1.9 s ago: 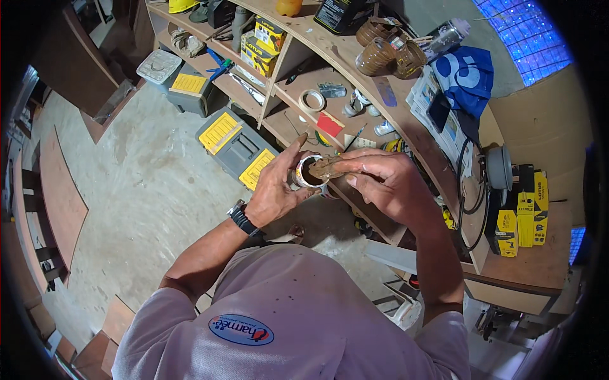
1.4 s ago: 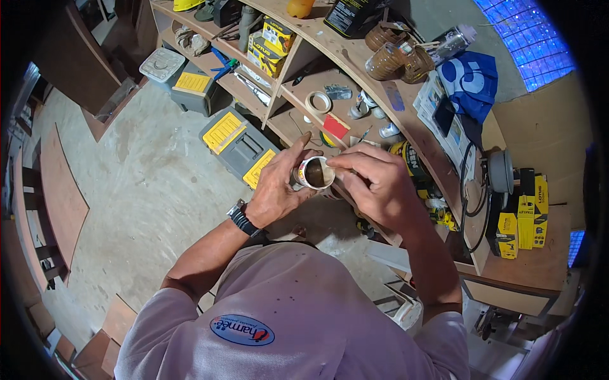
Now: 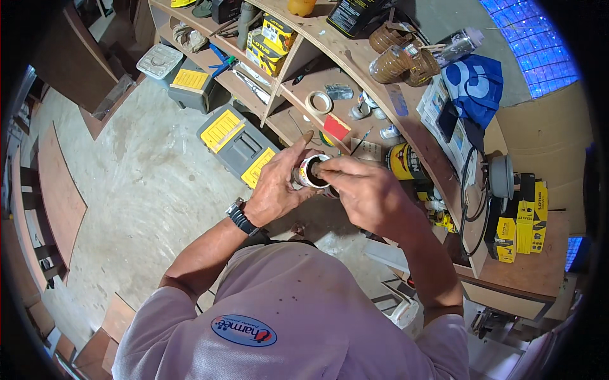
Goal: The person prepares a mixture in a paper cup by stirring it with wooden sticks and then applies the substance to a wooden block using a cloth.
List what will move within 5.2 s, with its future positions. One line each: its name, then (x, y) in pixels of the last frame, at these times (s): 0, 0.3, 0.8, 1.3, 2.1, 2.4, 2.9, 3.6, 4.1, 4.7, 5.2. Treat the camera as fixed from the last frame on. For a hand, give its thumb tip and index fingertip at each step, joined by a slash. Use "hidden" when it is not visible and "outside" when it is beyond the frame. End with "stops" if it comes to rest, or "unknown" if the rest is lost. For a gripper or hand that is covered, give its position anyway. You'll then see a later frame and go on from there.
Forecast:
small white printed paper cup: (312, 172) (311, 174) (310, 176) (311, 175) (343, 141) (343, 136) (348, 133) stops
flat stained stirring stick: (318, 170) (318, 173) (319, 177) (324, 178) (349, 139) (350, 132) (351, 127) hidden hidden hidden hidden
left hand: (315, 192)/(306, 133) (314, 193)/(308, 134) (311, 196)/(307, 140) (312, 195)/(311, 139) (343, 153)/(337, 123) (345, 146)/(335, 119) (354, 142)/(341, 116) (349, 136)/(338, 108) (348, 141)/(335, 114) stops
right hand: (347, 189)/(327, 174) (336, 196)/(319, 186) (340, 191)/(326, 181) (332, 178)/(324, 168) (356, 143)/(351, 138) (357, 130)/(352, 128) (355, 124)/(350, 121) (352, 122)/(346, 118) (357, 130)/(346, 133) (356, 129)/(346, 130) (350, 128)/(348, 134)

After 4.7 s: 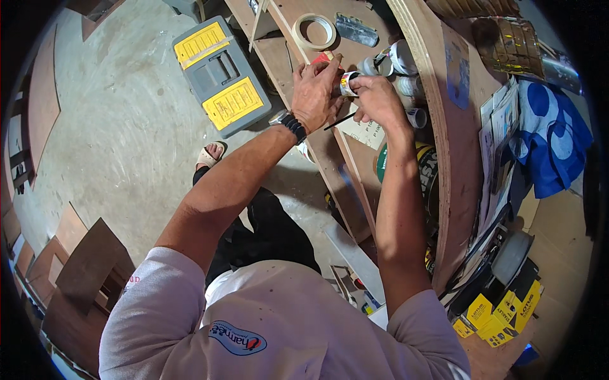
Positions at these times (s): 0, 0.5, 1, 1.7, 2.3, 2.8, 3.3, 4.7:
left hand: (339, 98)/(338, 56) (338, 99)/(340, 58) (342, 103)/(341, 60) (344, 97)/(341, 57) (348, 90)/(342, 53) (355, 79)/(356, 69) (354, 80)/(359, 66) (347, 45)/(353, 49)
right hand: (361, 91)/(348, 87) (353, 87)/(347, 94) (365, 96)/(355, 84) (357, 99)/(351, 87) (372, 75)/(374, 64) (367, 76)/(366, 67) (371, 75)/(370, 66) (366, 75)/(366, 64)

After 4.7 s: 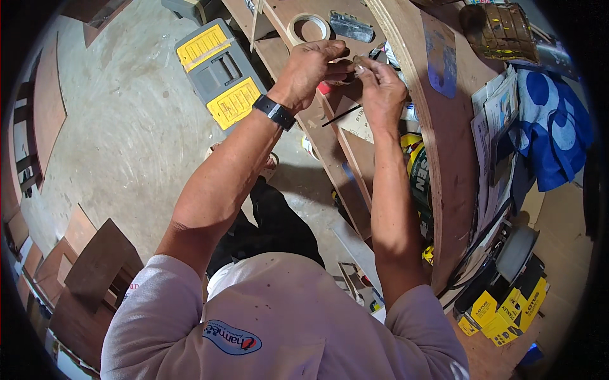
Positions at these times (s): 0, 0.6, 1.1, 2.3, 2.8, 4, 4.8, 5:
flat stained stirring stick: (346, 68) (345, 68) (343, 69) (353, 68) (357, 68) (358, 69) (362, 63) (362, 63)
left hand: (337, 41)/(345, 45) (357, 71)/(351, 44) (345, 122)/(333, 106) (353, 68)/(351, 53) (359, 68)/(355, 62) (354, 66)/(351, 60) (337, 58)/(337, 50) (336, 59)/(336, 54)
right hand: (359, 70)/(359, 60) (358, 69)/(357, 58) (355, 70)/(350, 58) (366, 62)/(366, 57) (366, 59)/(363, 65) (369, 72)/(370, 60) (365, 68)/(363, 58) (368, 66)/(365, 60)

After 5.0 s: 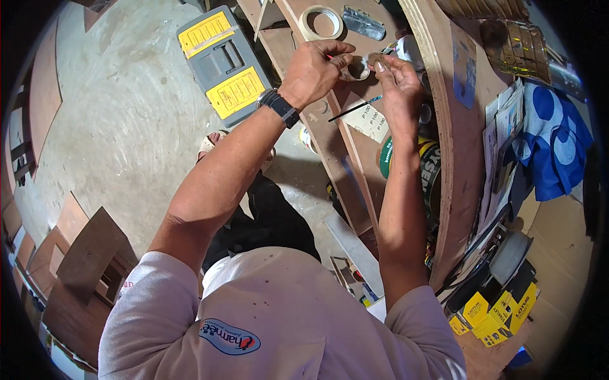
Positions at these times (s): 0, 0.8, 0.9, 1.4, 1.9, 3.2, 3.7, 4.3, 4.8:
small white printed paper cup: (357, 68) (357, 68) (357, 68) (357, 68) (357, 68) (350, 66) (362, 9) hidden hidden
flat stained stirring stick: (375, 61) (367, 64) (366, 64) (361, 66) (366, 68) hidden hidden hidden hidden
left hand: (349, 54)/(349, 49) (365, 58)/(373, 52) (377, 99)/(377, 78) (353, 112)/(364, 89) (349, 104)/(370, 80) (241, 125)/(237, 104) (181, 142)/(175, 124) (143, 135)/(138, 118) (150, 89)/(145, 69)
right hand: (380, 65)/(377, 58) (374, 68)/(373, 58) (378, 67)/(377, 56) (373, 73)/(373, 63) (375, 73)/(375, 63) (343, 77)/(368, 52) (360, 15)/(388, 4) outside (468, 101)/(522, 121)

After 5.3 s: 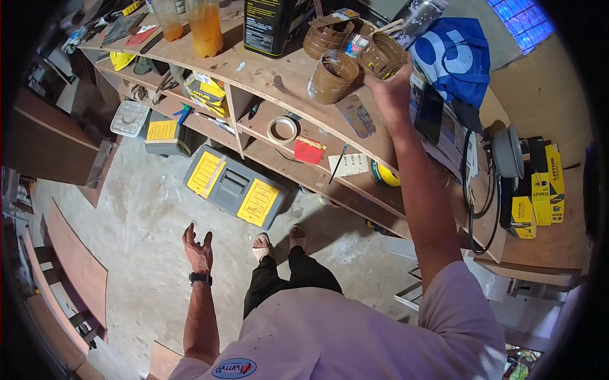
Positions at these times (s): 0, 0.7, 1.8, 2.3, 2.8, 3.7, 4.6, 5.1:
brown-stained cut plastic bottle container: (383, 57) (297, 171) (290, 86) (283, 90) stops
stained beige cloth: hidden hidden hidden hidden outside (255, 10) outside (123, 195)
left hand: (209, 234)/(192, 223) (217, 281)/(201, 276) (222, 304)/(208, 303) (213, 274)/(197, 270) (183, 192)/(159, 175) (116, 203)/(112, 200) (87, 116)/(100, 98) (106, 177)/(122, 165)
right hand: (361, 70)/(394, 45) (293, 194)/(315, 153) (287, 94)/(294, 82) (293, 114)/(302, 98) (246, 169)/(237, 134) (252, 25)/(244, 25) unknown

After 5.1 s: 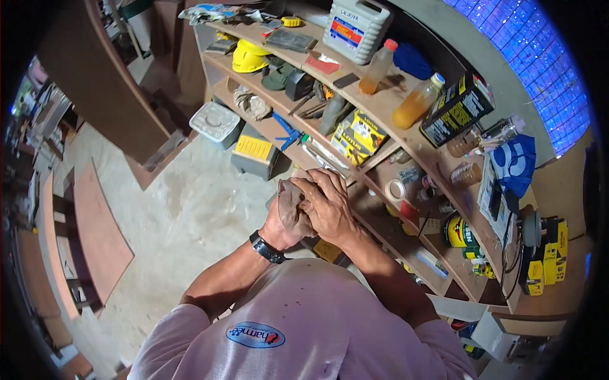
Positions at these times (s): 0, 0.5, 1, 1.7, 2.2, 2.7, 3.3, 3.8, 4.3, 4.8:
stained beige cloth: (294, 207) (312, 252) (282, 281) (274, 270) (363, 299) (365, 324) (339, 329) (304, 325) (373, 327) (344, 322)
left hand: (295, 185)/(314, 182) (317, 260)/(322, 254) (269, 303)/(276, 294) (281, 288)/(287, 279) (353, 307)/(365, 289) (373, 324)/(384, 313) (337, 340)/(344, 333) (312, 331)/(324, 321) (368, 342)/(371, 332) (342, 328)/(352, 318)
right hand: (301, 202)/(298, 175) (315, 276)/(313, 251) (275, 302)/(268, 299) (322, 324)/(283, 290) (397, 352)/(375, 306) (387, 349)/(383, 340) (358, 359)/(352, 353) (339, 365)/(333, 358) (361, 366)/(365, 362) (372, 347)/(384, 333)

